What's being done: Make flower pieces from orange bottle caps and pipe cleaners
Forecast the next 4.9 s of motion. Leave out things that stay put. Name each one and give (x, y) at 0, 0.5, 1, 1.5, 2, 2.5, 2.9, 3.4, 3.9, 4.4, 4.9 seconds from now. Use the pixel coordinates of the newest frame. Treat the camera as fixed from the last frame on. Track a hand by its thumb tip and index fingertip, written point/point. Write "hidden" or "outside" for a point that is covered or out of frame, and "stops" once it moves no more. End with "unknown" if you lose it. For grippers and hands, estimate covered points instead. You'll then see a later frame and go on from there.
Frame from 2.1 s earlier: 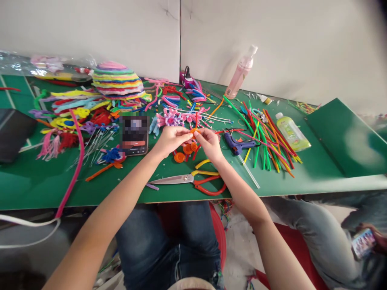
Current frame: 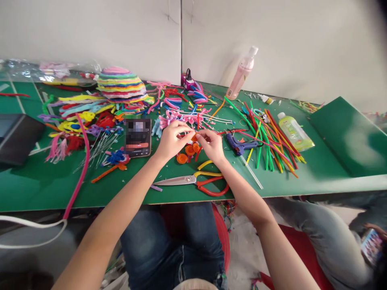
orange pipe cleaner coil: (194, 137) (193, 138) (192, 138) (194, 133) (193, 136) (194, 135) (194, 139) (194, 146) stops
orange pipe cleaner: hidden hidden hidden hidden hidden hidden hidden (277, 127) (244, 125) (195, 121) (217, 140)
left hand: (194, 133)/(194, 133) (189, 127)/(190, 132) (189, 129)/(192, 133) (194, 134)/(195, 132) (193, 135)/(193, 137) (190, 129)/(192, 130) (193, 134)/(193, 138) (192, 142)/(193, 145) (187, 129)/(190, 126) (171, 110)/(176, 116) (198, 136)/(201, 134)
right hand: (197, 135)/(196, 137) (196, 136)/(194, 138) (195, 136)/(194, 137) (197, 134)/(195, 136) (196, 136)/(194, 137) (198, 135)/(195, 136) (196, 138)/(193, 139) (270, 127)/(274, 125) unknown

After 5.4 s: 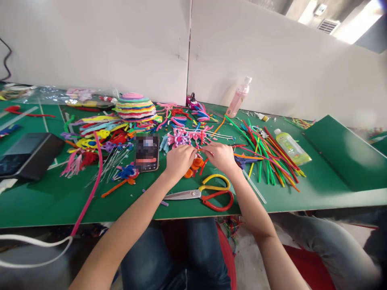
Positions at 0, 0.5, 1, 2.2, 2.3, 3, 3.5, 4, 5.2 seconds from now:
left hand: (195, 151)/(194, 153) (192, 151)/(191, 155) (191, 146)/(192, 150) (200, 147)/(197, 148) (200, 147)/(197, 148) (201, 148)/(198, 149) (200, 146)/(198, 147) (196, 146)/(196, 148) (201, 147)/(201, 148)
right hand: (204, 150)/(201, 150) (200, 150)/(198, 150) (197, 156)/(191, 148) (202, 153)/(197, 152) stops

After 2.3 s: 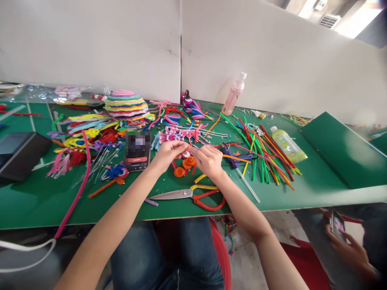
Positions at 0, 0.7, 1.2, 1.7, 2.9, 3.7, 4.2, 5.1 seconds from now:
orange pipe cleaner: (218, 155) (217, 154) (218, 155) (216, 153) (213, 153) (206, 147) (213, 155) (212, 156)
left hand: (190, 145)/(189, 146) (191, 146)/(190, 147) (190, 144)/(189, 145) (186, 144)/(187, 146) (191, 145)/(192, 146) (186, 146)/(187, 149) (189, 143)/(189, 147) (185, 161)/(183, 164)
right hand: (193, 151)/(188, 150) (192, 150)/(192, 151) (193, 150)/(192, 149) (193, 151)/(187, 148) (193, 151)/(189, 150) (201, 145)/(198, 145) (192, 150)/(191, 148) (187, 162)/(188, 162)

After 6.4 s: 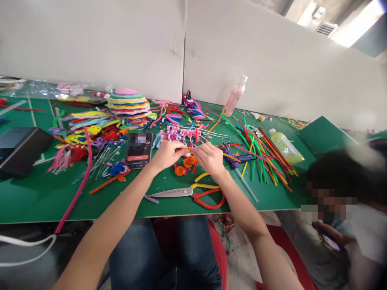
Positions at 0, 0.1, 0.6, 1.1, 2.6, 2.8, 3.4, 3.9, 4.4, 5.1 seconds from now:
orange pipe cleaner: (212, 152) (211, 153) (209, 156) (205, 149) (208, 159) (204, 155) (209, 148) (209, 153) stops
left hand: (190, 151)/(190, 153) (188, 154)/(188, 157) (183, 161)/(182, 163) (194, 143)/(197, 148) (190, 141)/(189, 144) (190, 140)/(188, 144) (189, 141)/(189, 145) (192, 154)/(189, 155) (194, 144)/(192, 145) (186, 155)/(185, 157)
right hand: (193, 152)/(192, 152) (191, 154)/(189, 154) (186, 159)/(182, 157) (200, 148)/(197, 145) unknown

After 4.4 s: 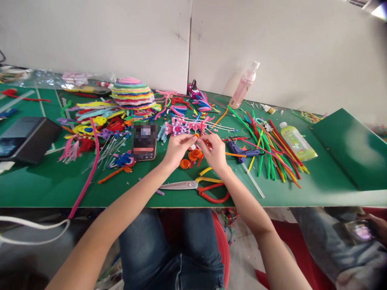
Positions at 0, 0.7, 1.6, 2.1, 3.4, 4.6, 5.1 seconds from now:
orange pipe cleaner: (213, 148) (213, 146) (208, 144) (211, 142) (204, 138) (206, 134) (199, 138)
left hand: (199, 137)/(197, 138) (191, 148)/(190, 150) (197, 136)/(196, 138) (192, 145)/(194, 151) (196, 136)/(195, 132) (185, 128)/(186, 128) (194, 134)/(194, 135)
right hand: (198, 140)/(197, 141) (195, 148)/(192, 149) (198, 141)/(194, 141) (197, 146)/(195, 148) (201, 136)/(200, 141) (204, 135)/(201, 141) (196, 142)/(193, 145)

